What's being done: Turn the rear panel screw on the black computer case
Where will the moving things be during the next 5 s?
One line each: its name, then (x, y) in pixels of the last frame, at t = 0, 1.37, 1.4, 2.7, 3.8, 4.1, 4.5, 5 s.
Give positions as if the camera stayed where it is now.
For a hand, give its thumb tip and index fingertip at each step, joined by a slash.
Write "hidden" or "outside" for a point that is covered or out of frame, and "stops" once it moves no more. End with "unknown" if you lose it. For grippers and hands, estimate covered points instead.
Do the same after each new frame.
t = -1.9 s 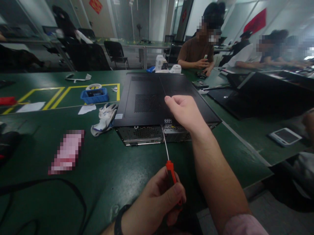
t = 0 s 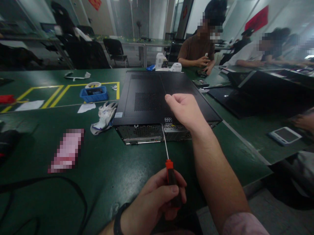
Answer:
left hand: (183, 185)/(183, 185) (185, 190)/(180, 189) (185, 189)/(179, 189) (181, 178)/(184, 183) (181, 185)/(185, 185) (186, 188)/(180, 189) (185, 183)/(180, 186) (185, 186)/(185, 185)

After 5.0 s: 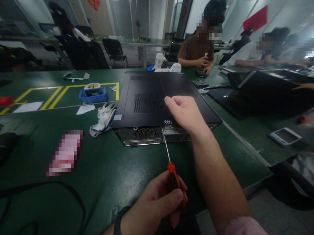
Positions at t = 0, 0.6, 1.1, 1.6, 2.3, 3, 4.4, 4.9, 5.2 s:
left hand: (185, 191)/(185, 189) (180, 181)/(181, 188) (187, 194)/(186, 194) (181, 187)/(179, 191) (183, 190)/(182, 192) (181, 186)/(182, 188) (181, 180)/(178, 188) (182, 180)/(177, 187) (183, 179)/(174, 187)

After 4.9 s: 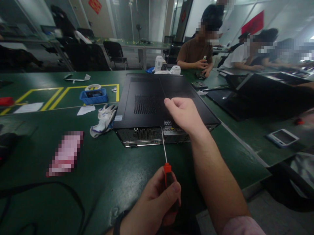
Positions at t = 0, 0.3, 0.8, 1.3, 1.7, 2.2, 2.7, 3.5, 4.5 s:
orange and black screwdriver: (167, 169) (166, 169) (166, 169) (165, 168) (166, 178) (174, 170) (177, 170) (172, 170) (173, 168)
left hand: (182, 179)/(176, 187) (182, 178)/(174, 186) (179, 176)/(175, 187) (171, 168)/(175, 184) (172, 167)/(171, 185) (160, 148)/(156, 152) (153, 129)/(149, 115) (156, 127)/(151, 114) (155, 127)/(151, 114)
right hand: (164, 99)/(176, 113) (164, 98)/(176, 113) (174, 97)/(180, 116) (180, 169)/(181, 170) (159, 203)/(166, 189) (178, 193)/(176, 185) (182, 191)/(185, 179) (172, 190)/(171, 182) (178, 192)/(177, 173)

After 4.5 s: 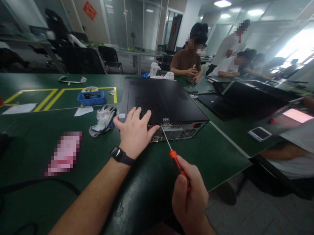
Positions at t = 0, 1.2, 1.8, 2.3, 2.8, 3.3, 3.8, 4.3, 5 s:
right hand: (178, 175)/(178, 158) (177, 173)/(177, 160) (178, 170)/(181, 160) (175, 172)/(181, 164) (174, 171)/(177, 161) (180, 169)/(178, 160) (177, 169)/(179, 160) (175, 168)/(180, 164) (177, 168)/(181, 163)

